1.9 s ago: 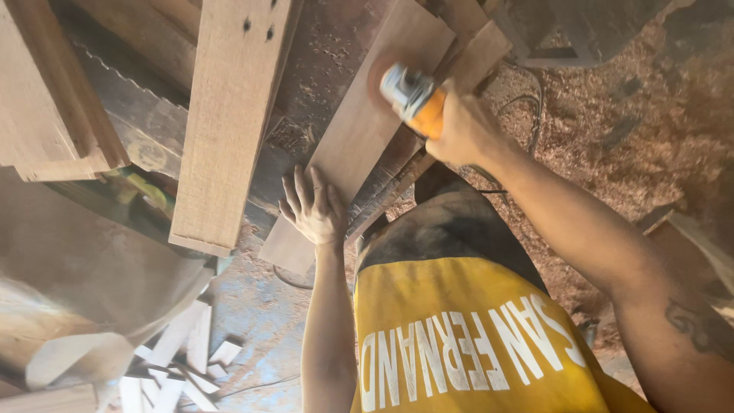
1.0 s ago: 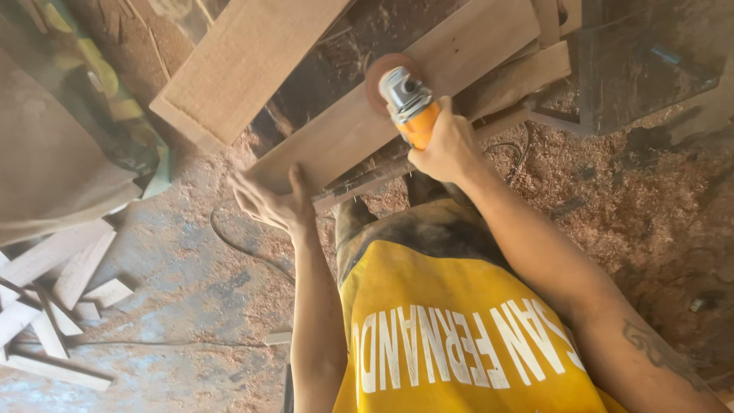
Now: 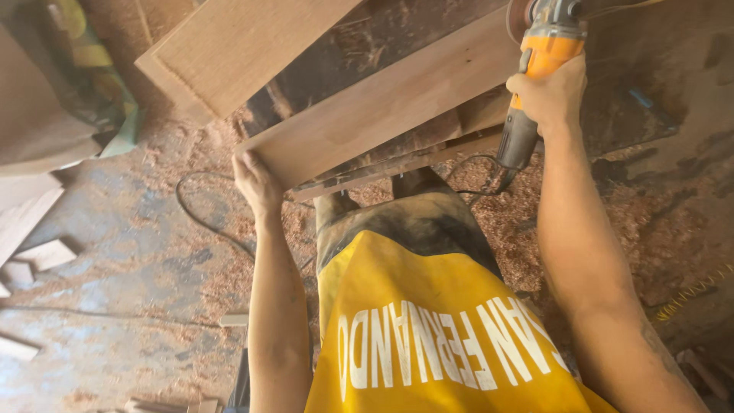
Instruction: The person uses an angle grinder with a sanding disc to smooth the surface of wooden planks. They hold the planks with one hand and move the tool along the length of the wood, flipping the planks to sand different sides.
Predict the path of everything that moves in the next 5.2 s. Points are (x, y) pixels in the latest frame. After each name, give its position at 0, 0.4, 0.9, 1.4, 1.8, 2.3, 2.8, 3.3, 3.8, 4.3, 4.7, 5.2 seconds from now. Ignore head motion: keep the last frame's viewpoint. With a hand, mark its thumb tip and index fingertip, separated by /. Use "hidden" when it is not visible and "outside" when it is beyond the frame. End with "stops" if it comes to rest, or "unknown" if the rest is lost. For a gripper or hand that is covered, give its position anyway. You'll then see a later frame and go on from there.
orange angle grinder: (546, 63) (399, 148) (383, 175) (553, 112) (432, 150) (603, 99) (557, 159) (577, 164) (556, 159) (409, 179) (387, 189) (365, 200)
plain wooden plank: (396, 94) (411, 94) (416, 88) (418, 91) (432, 86) (429, 87) (423, 73) (433, 76) (438, 103) (439, 101) (437, 99) (454, 90)
left hand: (247, 150)/(254, 147) (239, 143)/(246, 120) (244, 134)/(270, 110) (273, 122)/(264, 124) (272, 125)/(269, 130) (281, 127)/(272, 132) (299, 144)/(277, 129) (311, 153)/(291, 134) (301, 143)/(295, 141) (326, 142)/(316, 134) (330, 140)/(325, 131) (342, 136)/(336, 127)
right hand: (513, 79)/(536, 52) (395, 169)/(414, 132) (385, 195)/(400, 164) (522, 123)/(555, 99) (430, 170)/(453, 137) (582, 94)/(606, 89) (535, 156)/(563, 138) (546, 161)/(573, 148) (517, 166)/(548, 134) (400, 209)/(416, 148) (375, 216)/(393, 160) (362, 220)/(372, 165)

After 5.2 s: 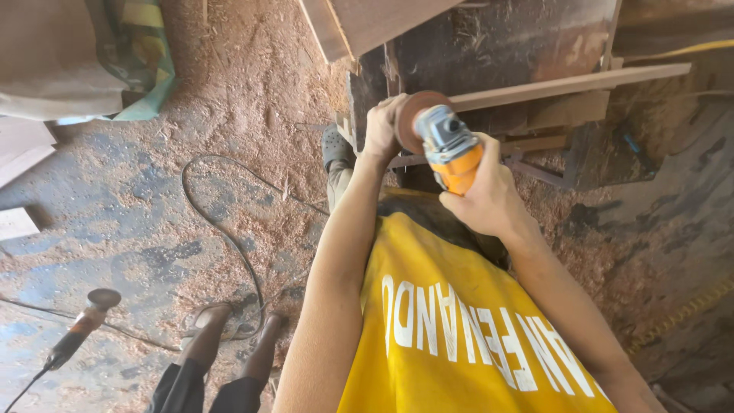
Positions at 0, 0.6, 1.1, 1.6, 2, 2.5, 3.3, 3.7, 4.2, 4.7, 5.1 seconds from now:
orange angle grinder: (456, 168) (547, 160) (643, 149) (617, 144) (542, 152) (474, 160) (597, 158) (678, 150) (583, 165) (465, 194) (531, 190)
plain wooden plank: (545, 88) (544, 93) (527, 108) (531, 105) (558, 94) (558, 89) (533, 102) (523, 115) (544, 117) (525, 113) (529, 114)
left hand: (419, 116)/(417, 107) (405, 114)/(414, 103) (407, 117)/(415, 113) (408, 118)/(415, 112) (413, 112)/(423, 104) (419, 114)/(417, 104) (403, 113)/(412, 108) (403, 120)/(407, 118) (404, 126)/(409, 120) (409, 134)/(410, 123) (402, 136)/(405, 126)
right hand: (446, 189)/(474, 134) (526, 177)/(571, 140) (620, 156)/(665, 137) (593, 153)/(641, 134) (521, 168)/(568, 131) (460, 180)/(498, 129) (573, 173)/(625, 146) (654, 151)/(704, 145) (558, 187)/(608, 143) (458, 221)/(482, 163) (513, 212)/(550, 162)

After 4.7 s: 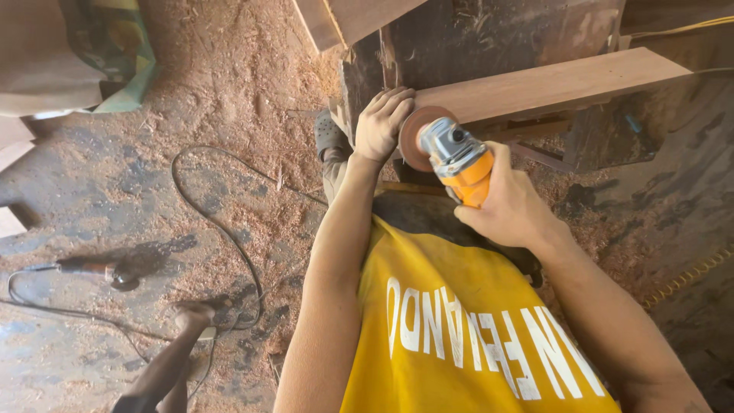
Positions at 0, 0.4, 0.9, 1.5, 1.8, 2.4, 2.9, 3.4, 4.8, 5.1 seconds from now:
orange angle grinder: (468, 177) (537, 171) (705, 144) (547, 141) (485, 145) (496, 146) (651, 133) (656, 158) (611, 175) (534, 149)
plain wooden plank: (533, 89) (537, 91) (538, 103) (568, 53) (557, 56) (564, 59) (530, 82) (512, 74) (526, 52) (548, 39)
left hand: (410, 113)/(411, 101) (402, 115)/(405, 104) (403, 107)/(408, 102) (415, 93)/(411, 78) (410, 92)/(408, 74) (405, 92)/(408, 82) (394, 93)/(401, 88) (389, 149)/(380, 132) (381, 108)/(383, 93) (392, 100)/(396, 86)
right hand: (460, 205)/(486, 143) (517, 194)/(557, 142) (674, 152)/outside (518, 156)/(573, 114) (463, 162)/(507, 109) (476, 164)/(523, 113) (626, 135)/(669, 121) (637, 152)/(674, 144) (575, 179)/(633, 156) (504, 177)/(557, 121)

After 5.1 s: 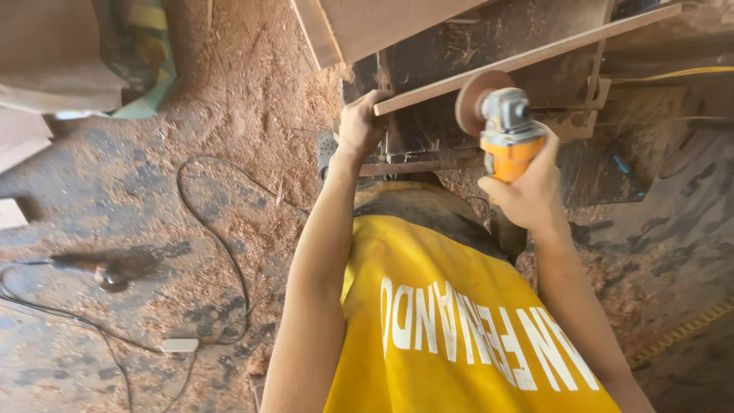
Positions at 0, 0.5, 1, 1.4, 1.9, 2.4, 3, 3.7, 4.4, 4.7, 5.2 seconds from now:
orange angle grinder: (512, 153) (433, 154) (546, 123) (653, 89) (656, 80) (526, 108) (444, 140) (574, 126) (719, 89) (577, 123) (455, 171)
plain wooden plank: (525, 59) (512, 59) (501, 66) (511, 72) (519, 70) (544, 50) (535, 54) (525, 66) (534, 63) (544, 58) (522, 71)
left hand: (387, 107)/(391, 93) (394, 108)/(392, 93) (384, 112)/(385, 94) (381, 106)/(388, 100) (384, 106)/(393, 99) (394, 108)/(395, 97) (392, 116)/(392, 99) (394, 115)/(399, 99) (396, 116)/(396, 101) (398, 118)/(400, 97) (402, 120)/(404, 102)
right hand: (485, 178)/(532, 127) (422, 179)/(444, 108) (524, 143)/(572, 92) (625, 107)/(689, 69) (627, 93)/(688, 58) (507, 129)/(547, 70) (433, 164)/(461, 97) (554, 147)/(606, 104) (683, 95)/outside (551, 149)/(605, 83) (451, 198)/(464, 128)

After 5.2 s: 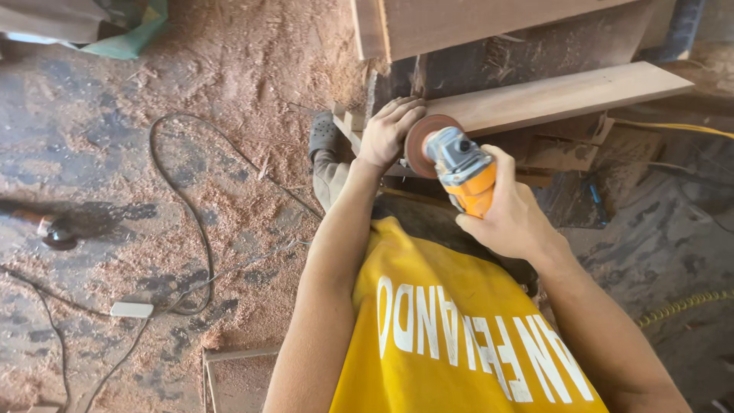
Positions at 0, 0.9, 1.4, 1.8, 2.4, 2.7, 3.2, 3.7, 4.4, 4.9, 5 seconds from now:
orange angle grinder: (471, 187) (703, 155) (618, 155) (474, 152) (499, 145) (616, 131) (653, 140) (521, 145) (548, 145) (680, 127) (670, 135)
plain wooden plank: (545, 99) (553, 117) (571, 77) (553, 54) (556, 56) (552, 65) (551, 76) (552, 71) (553, 68) (524, 92) (525, 98)
left hand: (418, 125)/(423, 108) (407, 123)/(419, 113) (411, 111)/(412, 104) (407, 99)/(405, 81) (403, 94)/(398, 83) (398, 97)/(398, 94) (404, 98)/(405, 97) (401, 102)/(404, 94) (401, 106)/(399, 98) (387, 119)/(385, 116) (386, 117)/(381, 114)
right hand: (463, 213)/(488, 146) (678, 157)/outside (582, 162)/(665, 127) (451, 167)/(501, 107) (479, 163)/(530, 107) (586, 138)/(651, 107) (627, 143)/(690, 130) (507, 161)/(557, 100) (529, 163)/(587, 112) (658, 128)/(711, 119) (652, 131)/(696, 129)

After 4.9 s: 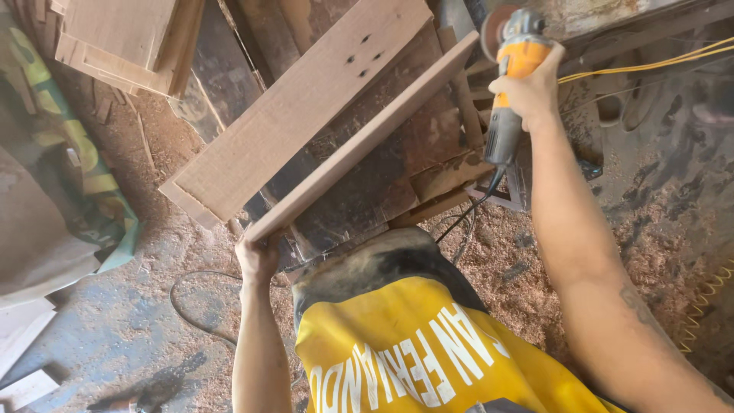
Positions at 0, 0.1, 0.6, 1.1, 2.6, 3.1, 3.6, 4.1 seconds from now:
orange angle grinder: (518, 69) (524, 76) (493, 178) (497, 190) (499, 193) (482, 192) (398, 180) (448, 150)
plain wooden plank: (365, 138) (369, 141) (367, 117) outside (102, 17) stops
wooden plank with dark knots: (304, 106) (304, 106) (304, 106) (304, 106) (300, 75) (358, 169) (372, 168) (361, 180)
left hand: (277, 227)/(275, 225) (274, 227)/(270, 227) (294, 227)/(286, 204) (223, 158)/(190, 124) (283, 167)/(255, 113) (312, 214)/(303, 173) (313, 190)/(295, 163) (312, 194)/(297, 171)
right hand: (497, 85)/(541, 43) (502, 85)/(545, 53) (480, 179)/(517, 164) (485, 185)/(516, 169) (485, 191)/(521, 181) (466, 198)/(497, 177) (391, 199)/(412, 154) (437, 166)/(461, 127)

